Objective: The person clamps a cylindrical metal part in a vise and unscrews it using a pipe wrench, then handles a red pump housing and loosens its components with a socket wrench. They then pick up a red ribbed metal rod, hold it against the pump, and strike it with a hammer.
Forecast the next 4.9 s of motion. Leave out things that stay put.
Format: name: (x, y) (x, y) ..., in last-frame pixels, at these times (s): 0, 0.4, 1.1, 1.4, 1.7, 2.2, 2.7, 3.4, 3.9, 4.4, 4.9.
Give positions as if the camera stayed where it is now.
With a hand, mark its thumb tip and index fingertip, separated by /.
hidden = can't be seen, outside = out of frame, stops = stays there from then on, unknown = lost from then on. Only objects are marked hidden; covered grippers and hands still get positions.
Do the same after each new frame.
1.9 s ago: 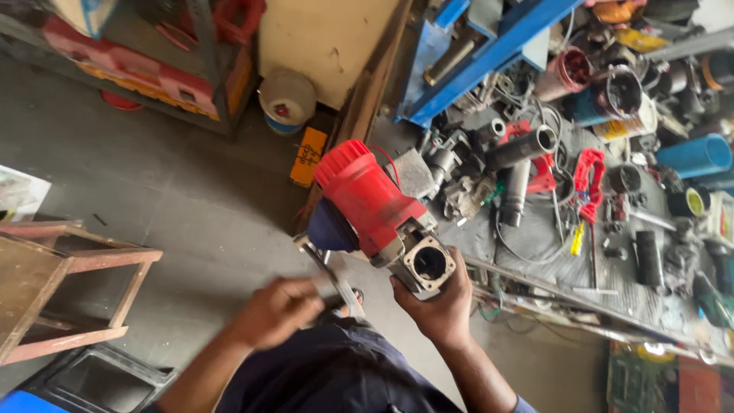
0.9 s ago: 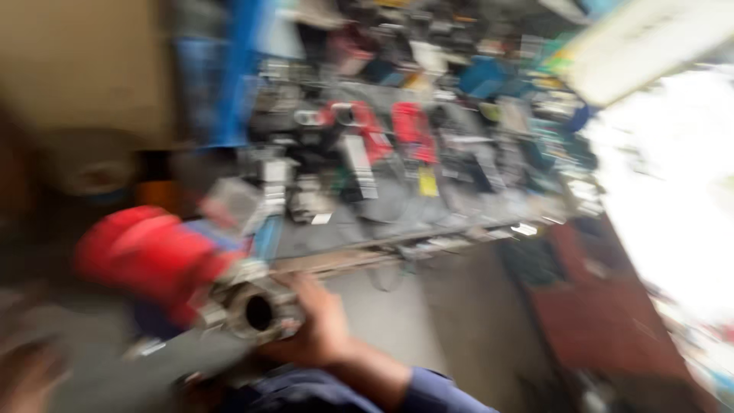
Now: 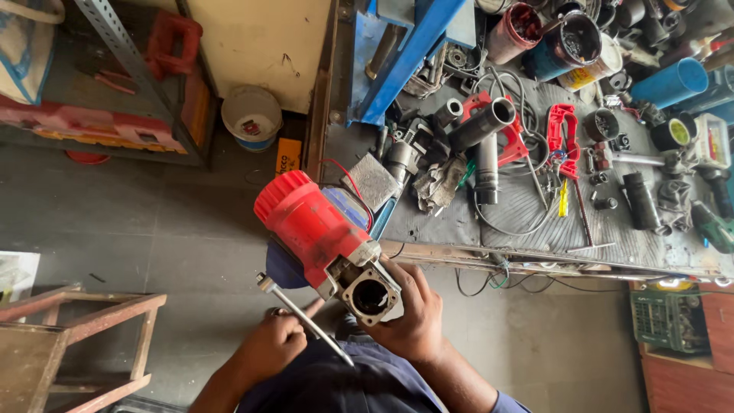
red pump housing with metal flange: (323, 239) (322, 240) (317, 243) (316, 243) (314, 245) (313, 240) (314, 239) (309, 239) (307, 240) (309, 243) (296, 222)
steel vise handle: (307, 321) (247, 264) (260, 311) (266, 334) (242, 305) (199, 253) (209, 255) (222, 257) (267, 298) (255, 298) (240, 277)
left hand: (296, 336)/(314, 301) (262, 279)/(266, 271) (260, 291)/(255, 288) (279, 360)/(284, 341) (252, 299)/(246, 287) (211, 293)/(227, 273) (278, 300)/(284, 326) (177, 227)/(194, 228) (286, 300)/(293, 287) (259, 316)/(267, 288) (239, 295)/(244, 257)
right hand: (358, 307)/(382, 257) (356, 312)/(381, 258) (356, 328)/(375, 266) (354, 331)/(375, 266) (352, 324)/(375, 265) (343, 310)/(369, 265) (342, 304)/(368, 261) (340, 302)/(370, 257) (337, 303)/(367, 264) (337, 302)/(368, 253) (320, 281)/(357, 235)

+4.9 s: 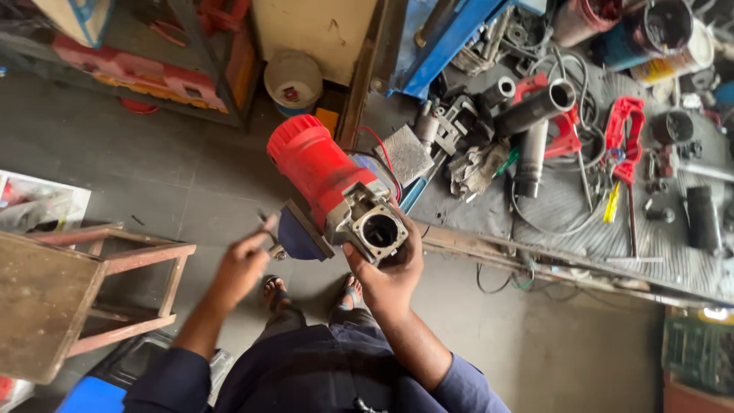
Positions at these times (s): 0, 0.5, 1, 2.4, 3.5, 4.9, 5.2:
steel vise handle: (270, 233) (237, 211) (297, 270) (242, 203) stops
flanged steel cylinder barrel: (531, 159) (531, 159) (531, 159) (531, 159) (531, 159) (569, 176) (514, 194)
left hand: (266, 251)/(275, 215) (217, 196)/(231, 180) (309, 301)/(318, 277) (206, 205)/(199, 191) (304, 292)/(306, 287) (513, 400)/(572, 399) (405, 410)/(436, 389)
right hand: (347, 247)/(389, 207) (337, 248)/(378, 215) (338, 249)/(382, 226) (352, 277)/(384, 226) (406, 295)/(404, 275) (570, 198)/(561, 143) (507, 229)/(496, 157)

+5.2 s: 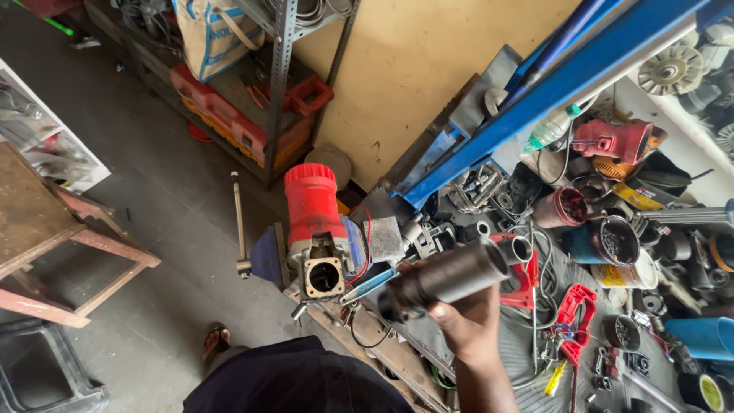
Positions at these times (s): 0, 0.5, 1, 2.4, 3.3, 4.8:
flanged steel cylinder barrel: (445, 280) (347, 259) (348, 262) (335, 265) (331, 279) (329, 291)
left hand: (277, 408)/(314, 384) (116, 281)/(135, 243) (199, 252)/(217, 226) (323, 298)/(320, 222) (274, 299)/(278, 272) (293, 284)/(314, 246)
right hand: (431, 307)/(444, 255) (324, 291)/(351, 242) (327, 293)/(352, 239) (349, 316)/(357, 288) (344, 318)/(351, 290) (296, 312)/(337, 299)

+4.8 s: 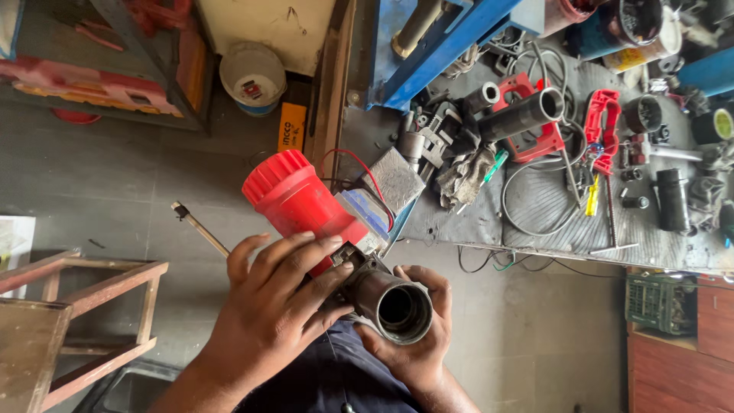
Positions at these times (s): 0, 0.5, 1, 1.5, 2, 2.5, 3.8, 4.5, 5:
small dark bolts: hidden hidden hidden hidden hidden hidden hidden (662, 155) (636, 231)
small dark bolts: hidden hidden hidden hidden hidden hidden hidden (676, 112) (617, 168)
left hand: (344, 313)/(343, 269) (344, 309)/(343, 281) outside/(443, 404) (582, 271)/(577, 279) (651, 228)/(621, 234) (692, 175)/(668, 188) (662, 114)/(651, 113) (663, 141)/(659, 137) (634, 228)/(623, 219)
right hand: (358, 320)/(390, 284) (361, 315)/(398, 283) outside/(441, 388) (566, 336)/(628, 286) (632, 267)/(669, 236) (657, 237)/(675, 220) (644, 120)/(643, 112) (680, 98)/(675, 95) (647, 120)/(641, 117)

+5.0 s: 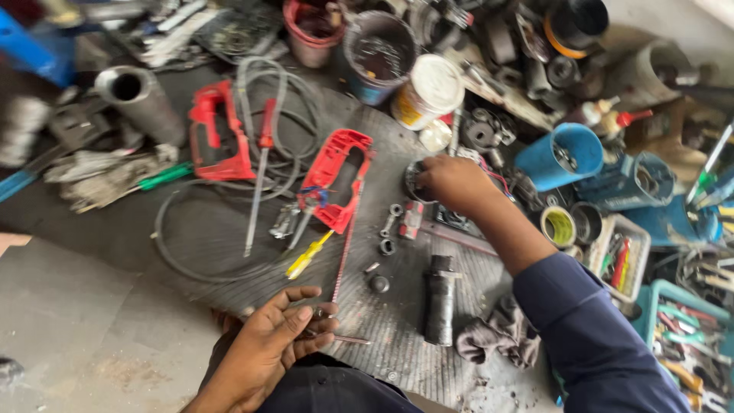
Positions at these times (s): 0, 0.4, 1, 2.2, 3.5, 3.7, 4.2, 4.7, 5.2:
small dark bolts: (318, 318) (177, 351) outside outside outside outside outside outside outside
small dark bolts: (347, 233) (244, 275) (62, 348) outside hidden hidden hidden hidden hidden
left hand: (303, 311)/(316, 298) (154, 346)/(172, 340) outside outside outside outside outside outside outside
right hand: (428, 192)/(423, 187) (412, 170)/(423, 155) (65, 353)/(74, 346) outside outside outside outside outside outside

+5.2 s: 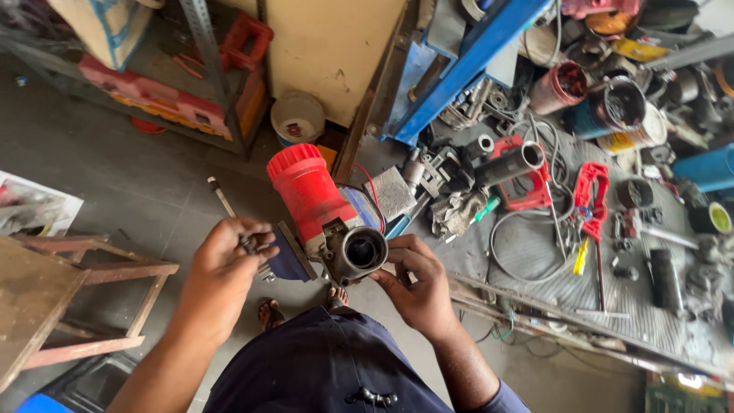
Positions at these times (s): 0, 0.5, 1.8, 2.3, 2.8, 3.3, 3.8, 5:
small dark bolts: (249, 244) (330, 290) (357, 277) (344, 277) (343, 279) hidden hidden hidden
small dark bolts: hidden (375, 261) (375, 228) (368, 230) hidden hidden hidden hidden
left hand: (267, 252)/(267, 230) (328, 297)/(314, 292) (357, 290)/(346, 280) (347, 284)/(331, 275) (344, 283)/(328, 282) (326, 299)/(314, 286) (338, 291)/(315, 285) (540, 406)/(578, 364)
right hand: (371, 274)/(378, 259) (381, 265)/(384, 248) (384, 234)/(375, 222) (369, 236)/(361, 227) (371, 237)/(362, 223) (373, 242)/(361, 234) (372, 247)/(375, 229) (521, 307)/(454, 288)

